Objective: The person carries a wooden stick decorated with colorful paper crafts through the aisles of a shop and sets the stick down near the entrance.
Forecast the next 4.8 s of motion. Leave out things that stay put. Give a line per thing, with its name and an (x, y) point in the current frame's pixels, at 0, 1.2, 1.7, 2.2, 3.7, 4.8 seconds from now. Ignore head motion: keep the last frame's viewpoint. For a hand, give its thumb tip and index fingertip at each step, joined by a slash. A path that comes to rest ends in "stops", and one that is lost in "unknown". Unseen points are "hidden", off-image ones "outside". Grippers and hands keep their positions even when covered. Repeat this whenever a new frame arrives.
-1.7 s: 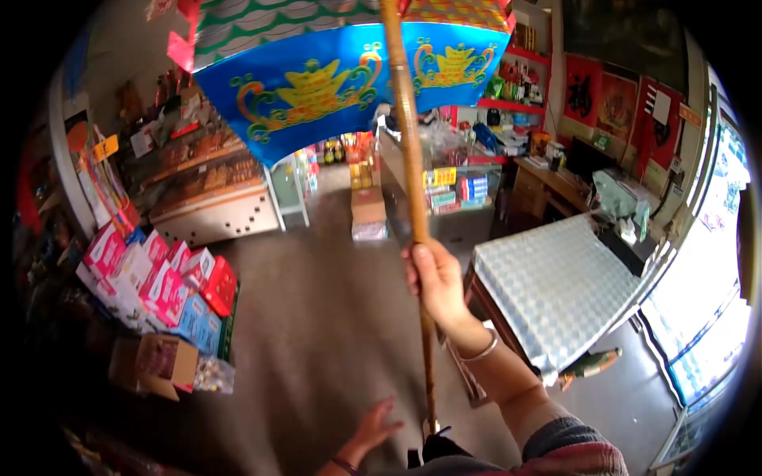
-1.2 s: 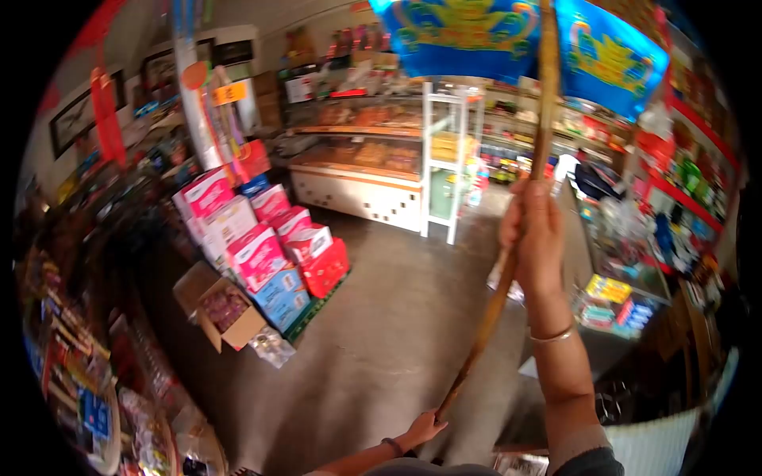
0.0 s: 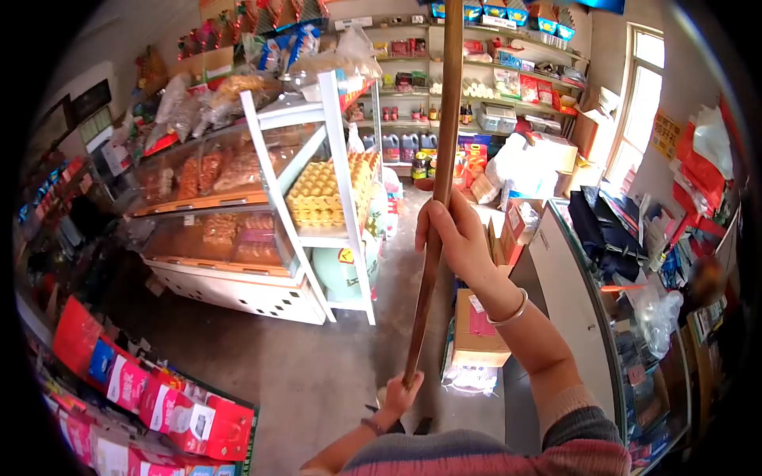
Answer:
wooden pole with metal hook: (444, 184) (417, 63) (409, 37) (402, 41) (372, 41) (371, 44)
paper tower pair with pink and green flowers: (583, 5) (413, 9) outside (403, 5) (373, 17) (370, 19)
left hand: (421, 377)/(419, 376) (428, 142)/(425, 143) (418, 108)/(421, 114) (412, 91)/(411, 90) (379, 77)/(377, 76) (382, 81)/(379, 80)
right hand: (434, 203)/(419, 189) (418, 78)/(415, 80) (416, 65)/(411, 64) (406, 59)/(406, 55) (371, 55)/(373, 50) (373, 59)/(374, 53)

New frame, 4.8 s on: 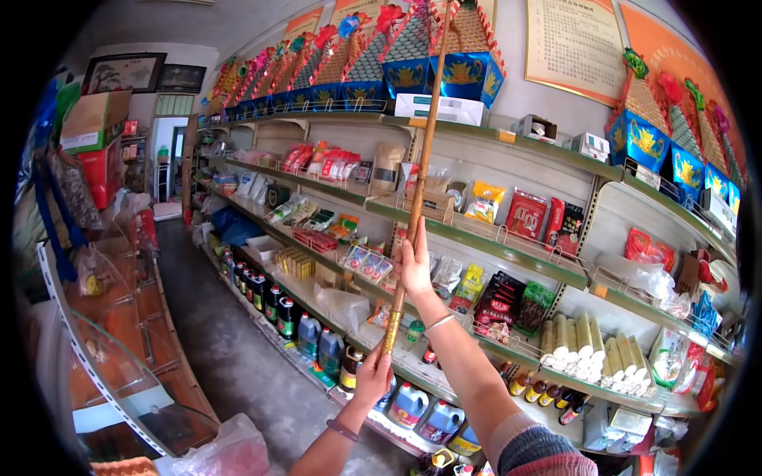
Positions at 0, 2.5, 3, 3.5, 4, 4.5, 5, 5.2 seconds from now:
wooden pole with metal hook: (424, 173) hidden hidden (402, 249) (405, 250) (407, 261) (412, 279) (410, 367)
paper tower pair with pink and green flowers: (443, 57) hidden hidden (438, 64) (447, 72) stops

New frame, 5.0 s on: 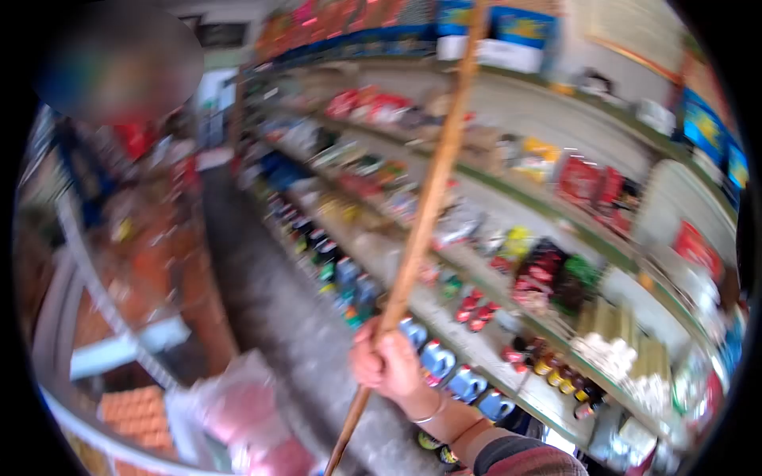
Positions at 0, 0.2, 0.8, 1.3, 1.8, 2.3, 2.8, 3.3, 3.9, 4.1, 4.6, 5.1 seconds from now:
wooden pole with metal hook: (429, 214) (427, 321) hidden hidden hidden hidden hidden hidden hidden hidden hidden hidden
right hand: (385, 348)/(354, 352) (378, 432)/(341, 433) unknown

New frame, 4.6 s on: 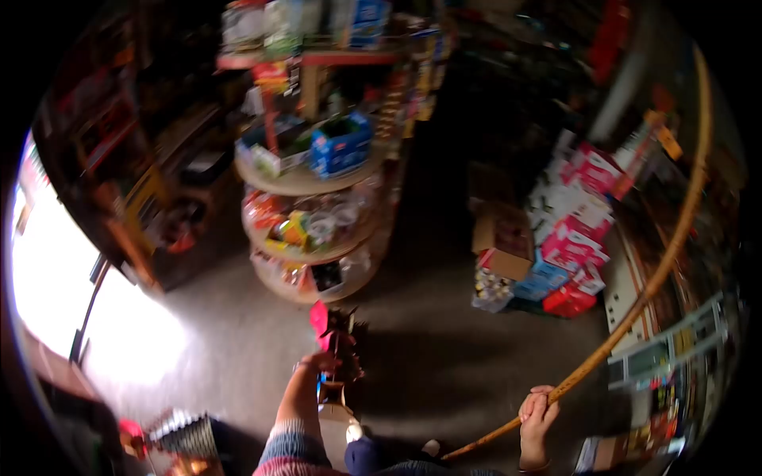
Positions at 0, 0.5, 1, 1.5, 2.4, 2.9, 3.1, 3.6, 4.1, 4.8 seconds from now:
wooden pole with metal hook: (649, 292) (692, 319) (706, 389) (653, 347) (624, 353) (626, 360) (626, 361) (631, 342) (642, 334) (643, 342)
paper tower pair with pink and blue flowers: (337, 375) (351, 380) (462, 345) (611, 293) (665, 320) (671, 309) (668, 306) (684, 300) stops
left hand: (339, 361)/(337, 368) (371, 379)/(376, 378) (520, 317)/(524, 312) (689, 232)/(692, 235) unknown
right hand: (543, 393)/(536, 393) (565, 444)/(560, 440) (611, 473)/(601, 467) (562, 472)/(549, 470) outside outside outside (550, 471)/(535, 473) (553, 468)/(543, 470) (557, 472)/(543, 475)

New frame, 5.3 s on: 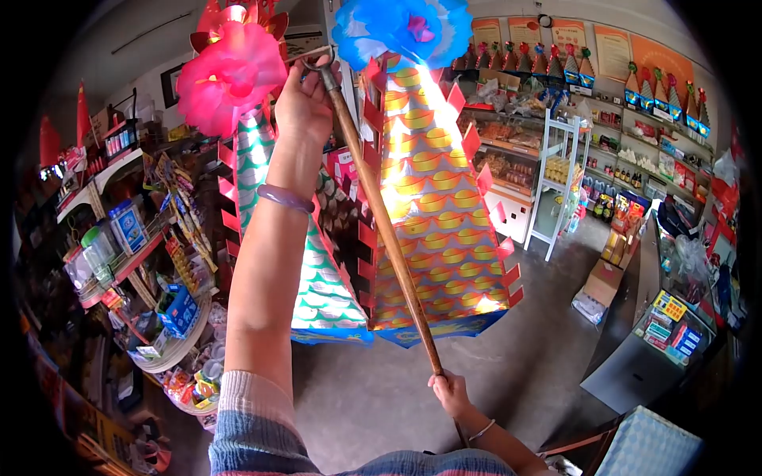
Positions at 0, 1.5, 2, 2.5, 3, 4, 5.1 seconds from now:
wooden pole with metal hook: (391, 244) (584, 145) (592, 133) (603, 163) (609, 154) (621, 142) (617, 128)
paper tower pair with pink and blue flowers: (357, 196) (564, 107) (576, 94) (603, 103) (608, 97) (617, 102) (621, 99)
left hand: (290, 70)/(310, 59) (569, 330)/(569, 317) (567, 267)/(566, 266) (591, 201)/(592, 200) (607, 159)/(608, 159) (609, 157)/(610, 158) (614, 160)/(612, 160)
right hand: (435, 378)/(431, 386) (590, 212)/(582, 220) (588, 151)/(582, 155) (598, 184)/(597, 182) (591, 207)/(591, 208) (614, 164)/(615, 166) (613, 143)/(613, 145)

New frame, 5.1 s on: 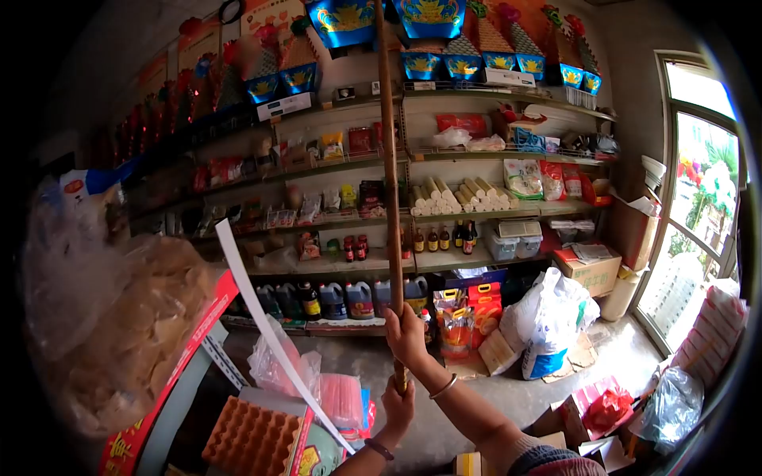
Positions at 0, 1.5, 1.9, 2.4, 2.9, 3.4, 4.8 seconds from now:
wooden pole with metal hook: (392, 190) (350, 136) (350, 133) (345, 137) (344, 145) (346, 138) (349, 139)
paper tower pair with pink and blue flowers: (387, 17) (362, 69) (361, 66) (359, 71) (356, 85) (355, 80) (356, 78)
left hand: (412, 381)/(403, 377) (362, 232)/(357, 230) (362, 226)/(358, 222) (357, 227)/(352, 223) (350, 239)/(345, 236) (354, 234)/(349, 231) (357, 219)/(353, 217)
right hand: (387, 310)/(391, 316) (349, 175)/(351, 178) (349, 169)/(351, 172) (344, 171)/(346, 174) (341, 185)/(341, 187) (344, 180)/(343, 182) (345, 162)/(345, 166)

